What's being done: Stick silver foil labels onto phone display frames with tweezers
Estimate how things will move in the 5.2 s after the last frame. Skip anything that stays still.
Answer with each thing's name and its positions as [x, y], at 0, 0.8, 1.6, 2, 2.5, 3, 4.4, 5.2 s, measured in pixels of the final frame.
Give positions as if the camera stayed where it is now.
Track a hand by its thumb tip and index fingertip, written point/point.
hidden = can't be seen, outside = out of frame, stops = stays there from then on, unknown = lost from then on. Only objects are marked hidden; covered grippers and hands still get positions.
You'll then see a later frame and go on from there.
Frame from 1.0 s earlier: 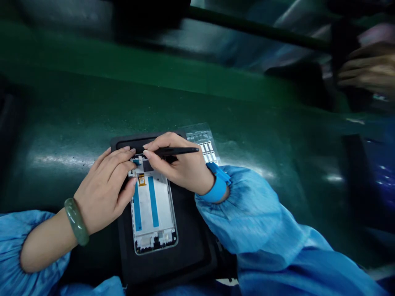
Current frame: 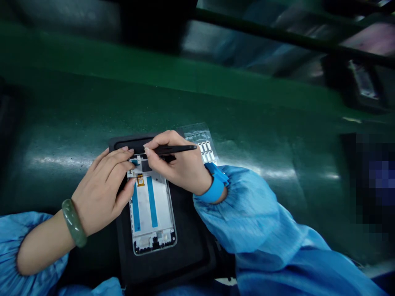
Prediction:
black tweezers: [169, 150] [162, 156] [164, 147] [163, 148] [163, 146] [159, 151] [157, 150] [165, 129]
right hand: [148, 150]/[150, 150] [145, 152]/[143, 154] [146, 149]/[147, 150] [145, 151]/[146, 150] [142, 148]/[145, 149] [139, 153]/[141, 154] [142, 151]/[141, 153] [157, 135]/[160, 129]

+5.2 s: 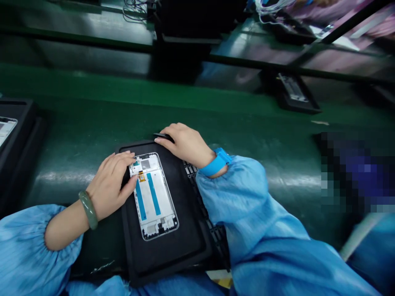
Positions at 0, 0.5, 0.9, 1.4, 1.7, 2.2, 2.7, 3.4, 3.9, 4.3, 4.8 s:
black tweezers: [163, 136] [203, 95] [264, 95] [269, 86] [273, 80] hidden hidden [209, 160] [216, 161] [243, 161] [243, 161]
black foam tray: [162, 204] [157, 114] [162, 71] stops
phone display frame with blue strips: [153, 195] [157, 108] [164, 64] stops
black foam tray: [294, 91] [294, 91] [294, 91] [303, 87] [292, 77] [254, 114] [152, 201] [161, 206] stops
phone display frame with blue strips: [293, 88] [293, 88] [293, 88] [304, 81] [295, 70] [261, 101] [151, 189] [165, 199] stops
sheet of silver foil labels: [199, 196] [199, 196] [199, 196] [199, 196] [199, 196] [199, 196] [199, 196] [218, 212] [214, 219] [222, 218] [226, 222]
left hand: [135, 176]/[138, 162] [108, 158]/[106, 136] [117, 168]/[110, 147] [117, 163]/[111, 144] [122, 156]/[116, 140] [126, 158]/[126, 146] [114, 150]/[110, 131] [196, 178]/[193, 154] [197, 165]/[198, 160] [220, 159]/[208, 156] [226, 161]/[210, 157]
right hand: [157, 140]/[159, 137] [197, 98]/[200, 101] [261, 98]/[270, 99] [283, 99]/[289, 99] [267, 87]/[276, 85] [214, 141]/[227, 132] [120, 272]/[128, 268] [200, 167]/[194, 149] [207, 164]/[202, 156] [227, 157]/[220, 164] [229, 157]/[220, 164]

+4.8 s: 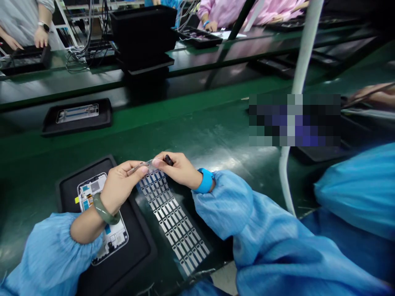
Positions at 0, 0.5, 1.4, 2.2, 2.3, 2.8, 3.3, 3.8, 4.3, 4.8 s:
black tweezers: [168, 160] [171, 154] [168, 164] [166, 165] [180, 145] [168, 140] [160, 141] [155, 142] [157, 156] [124, 169]
small silver foil label: hidden hidden hidden hidden hidden hidden [145, 157] [136, 156] [126, 167] [104, 187]
left hand: [150, 166]/[147, 165] [152, 172]/[149, 172] [146, 164]/[152, 169] [146, 166]/[145, 163] [147, 167]/[141, 154] [143, 170]/[144, 154] [144, 170]/[142, 153] [138, 158]/[137, 161] [129, 171]/[129, 177] [112, 189]/[109, 203]
right hand: [152, 161]/[157, 168] [153, 160]/[158, 165] [153, 173]/[152, 168] [156, 171]/[152, 161] [168, 147]/[162, 143] [157, 140]/[161, 141] [149, 145]/[152, 141] [145, 142]/[147, 140] [136, 162]/[134, 156] [106, 179]/[107, 176]

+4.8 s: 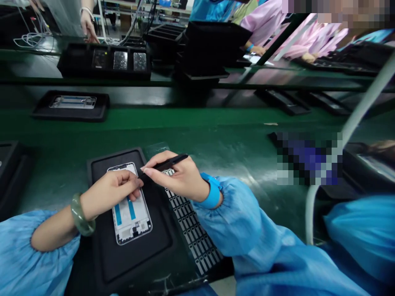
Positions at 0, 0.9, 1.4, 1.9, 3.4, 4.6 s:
black tweezers: [165, 164] [138, 155] stops
black foam tray: [128, 213] [135, 208] stops
small silver foil label: [140, 176] [117, 170] stops
left hand: [147, 180]/[139, 192] [116, 191]/[115, 181] [115, 191]/[116, 181] [115, 192]/[117, 181] [114, 189]/[121, 176] [115, 190]/[118, 177]
right hand: [148, 170]/[147, 166] [125, 159]/[128, 159] stops

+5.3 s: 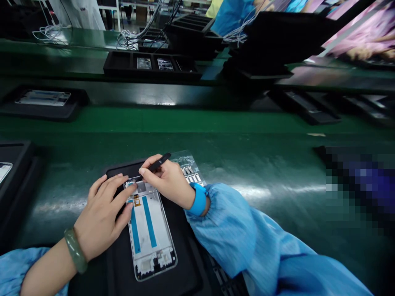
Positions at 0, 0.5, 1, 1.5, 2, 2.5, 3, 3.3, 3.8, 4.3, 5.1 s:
black tweezers: [156, 164] [154, 165] [157, 156] [157, 154] [155, 156] [153, 163] [151, 164] [148, 173] [151, 168] [149, 175] [150, 172]
right hand: [142, 169]/[143, 168] [140, 170]/[143, 166] [144, 158]/[147, 155] [139, 161]/[144, 157] [140, 162]/[142, 159] [141, 169]/[142, 166] [140, 170]/[139, 169] [139, 175]/[136, 175] [138, 173]/[139, 171] [134, 178]/[135, 177] [135, 177]/[136, 174]

